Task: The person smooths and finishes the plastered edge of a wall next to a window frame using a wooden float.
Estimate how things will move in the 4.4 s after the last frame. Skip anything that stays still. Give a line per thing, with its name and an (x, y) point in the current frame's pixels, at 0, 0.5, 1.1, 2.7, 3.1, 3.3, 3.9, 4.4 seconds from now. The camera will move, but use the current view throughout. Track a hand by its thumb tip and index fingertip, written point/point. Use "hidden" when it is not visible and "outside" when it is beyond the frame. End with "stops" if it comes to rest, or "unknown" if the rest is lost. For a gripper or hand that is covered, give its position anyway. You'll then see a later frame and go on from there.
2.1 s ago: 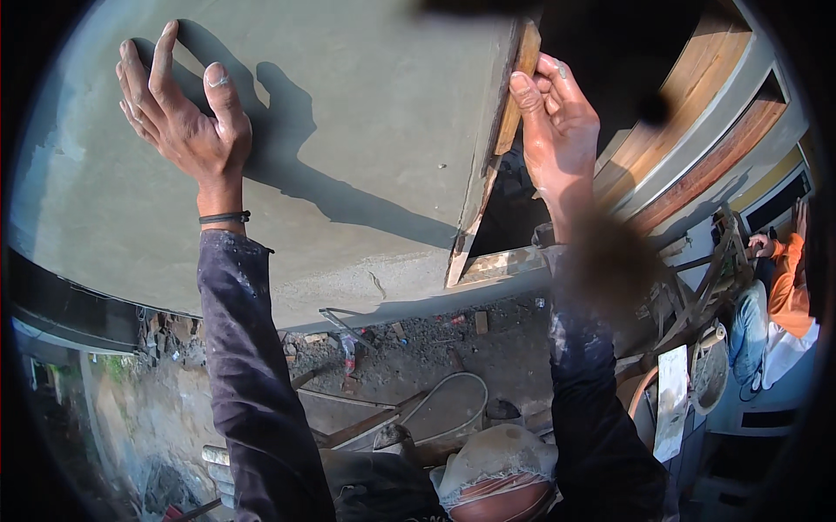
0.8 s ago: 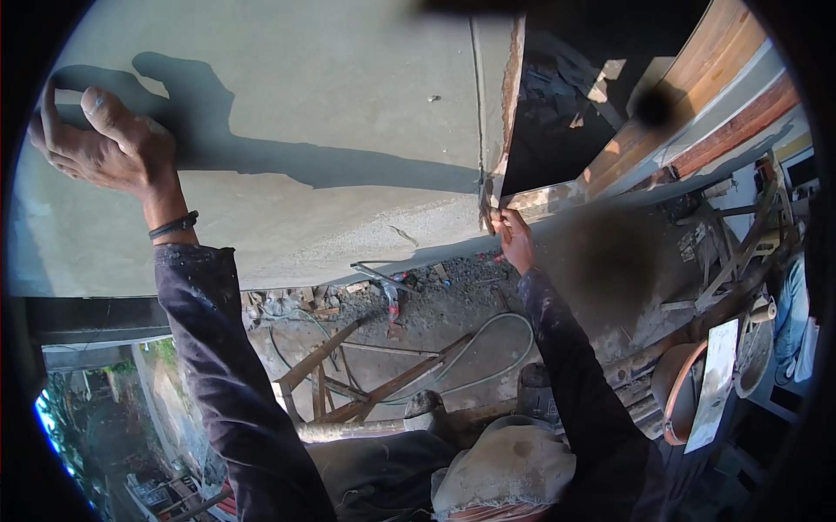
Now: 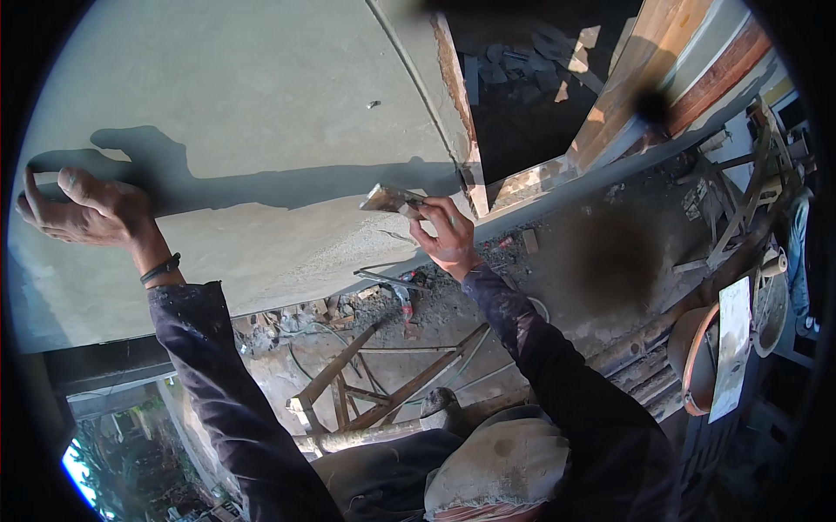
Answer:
wooden plastering float: (392, 201) (456, 146) (331, 167) (404, 46) outside outside hidden hidden
right hand: (420, 208)/(428, 200) (425, 174)/(441, 167) (372, 195)/(384, 180) (371, 107)/(402, 90) (318, 14)/outside outside unknown

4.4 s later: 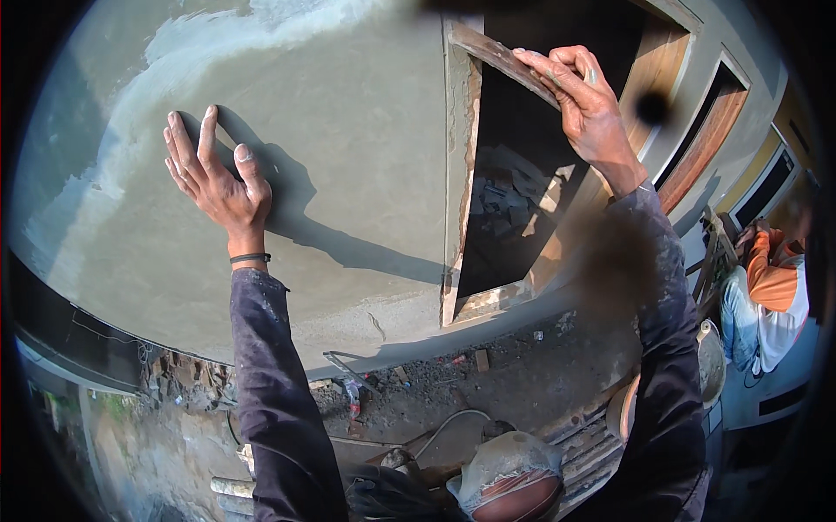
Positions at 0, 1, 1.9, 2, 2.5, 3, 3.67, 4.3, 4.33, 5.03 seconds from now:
wooden plastering float: (520, 73) (476, 227) (418, 87) (423, 53) (341, 28) (397, 75) (349, 128) (467, 68) stops
right hand: (557, 88)/(520, 53) (479, 206)/(488, 167) (410, 93)/(440, 46) (410, 65)/(444, 22) (348, 49)/(372, 10) (402, 74)/(425, 45) (368, 128)/(376, 100) (475, 33)/(470, 18) (475, 34)/(470, 19) (472, 33)/(472, 12)

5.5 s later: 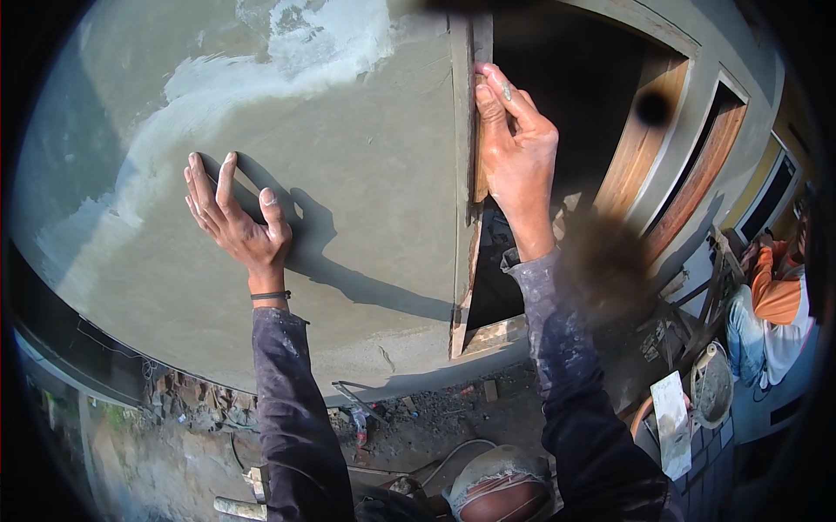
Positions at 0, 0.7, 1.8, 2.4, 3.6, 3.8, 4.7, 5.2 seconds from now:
wooden plastering float: (472, 120) (470, 151) (485, 116) (476, 128) (473, 194) (472, 210) (455, 120) (431, 92)
right hand: (477, 87)/(478, 65) (473, 133)/(476, 113) (495, 88)/(488, 68) (482, 99)/(481, 80) (477, 174)/(476, 155) (477, 191)/(476, 173) (453, 133)/(473, 111) (428, 95)/(451, 84)

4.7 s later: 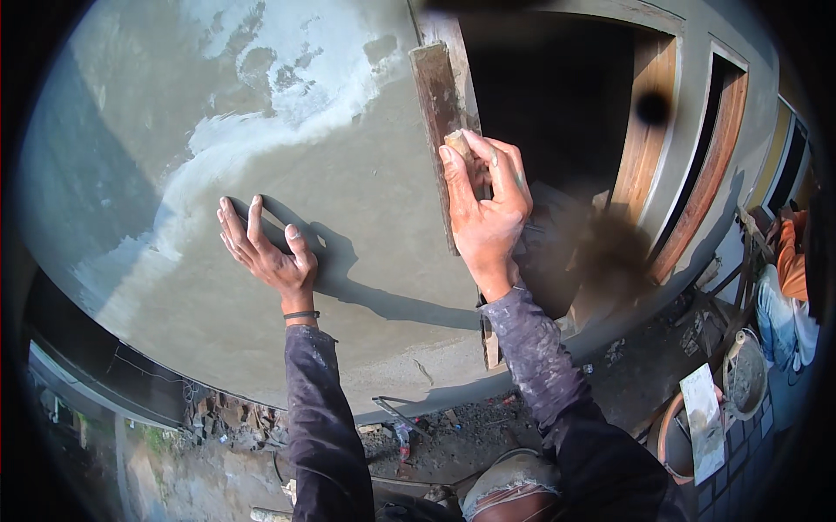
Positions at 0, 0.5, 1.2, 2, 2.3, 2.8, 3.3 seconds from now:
wooden plastering float: (447, 144) (421, 121) (421, 168) (441, 151) (393, 159) (484, 156) (473, 149)
right hand: (447, 155)/(462, 133) (418, 125)/(438, 111) (417, 177)/(435, 162) (428, 154)/(449, 143) (390, 164)/(406, 151) (488, 124)/(483, 106) (475, 122)/(472, 108)

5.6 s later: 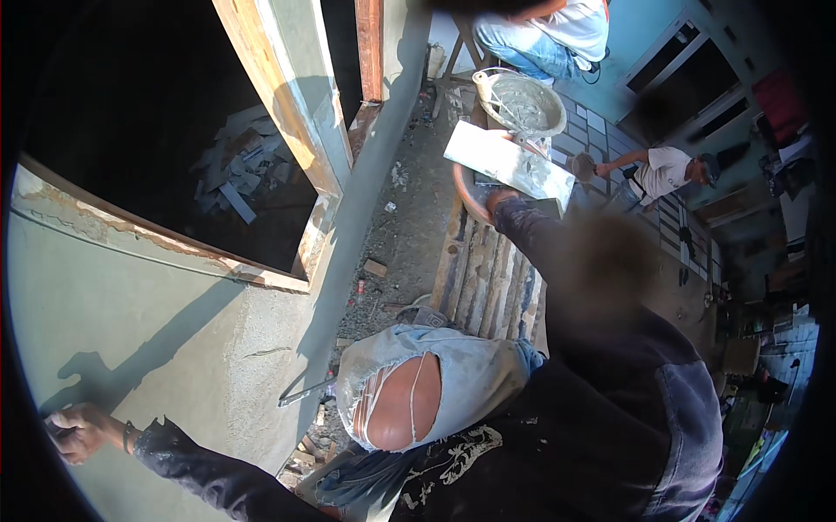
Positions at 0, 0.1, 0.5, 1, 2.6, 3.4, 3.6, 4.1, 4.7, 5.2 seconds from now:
wooden plastering float: hidden hidden hidden hidden (86, 221) (167, 234) (80, 256) hidden hidden hidden
right hand: (481, 195)/(486, 195) (437, 192)/(442, 191) (447, 161)/(452, 158) (476, 187)/(479, 184) (80, 215)/(60, 183) (140, 213)/(136, 185) (63, 241)/(69, 211) unknown

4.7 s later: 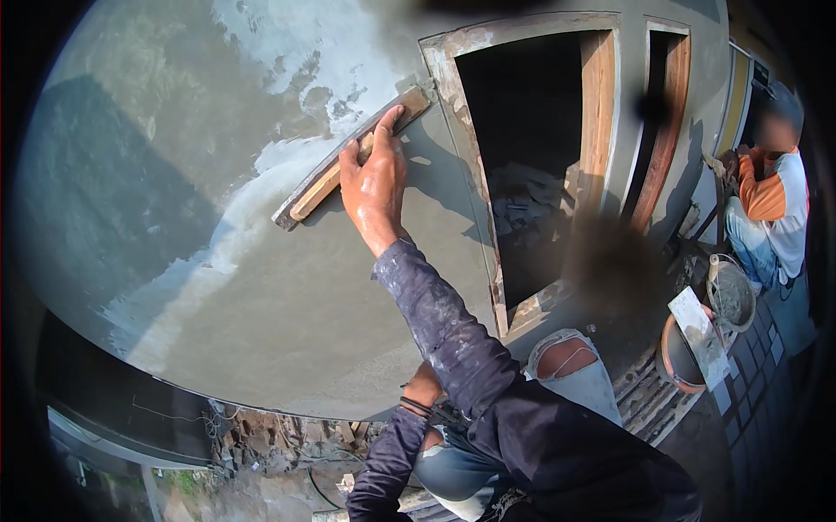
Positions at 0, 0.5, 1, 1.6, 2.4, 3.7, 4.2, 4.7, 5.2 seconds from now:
wooden plastering float: (350, 157) (355, 176) (394, 155) (469, 133) (462, 125) (465, 143) (480, 217) (434, 131) (433, 120)
left hand: (469, 379)/(465, 353) (473, 379)/(471, 354) (488, 373)/(483, 350) (489, 370)/(479, 348) (480, 375)/(469, 357) (486, 379)/(477, 362) (477, 381)/(467, 360) stops
right hand: (351, 143)/(402, 109) (353, 164)/(394, 116) (390, 150)/(422, 108) (467, 116)/(460, 89) (460, 112)/(449, 89) (465, 132)/(459, 108) (481, 209)/(478, 186) (433, 136)/(447, 120) (426, 134)/(441, 118)

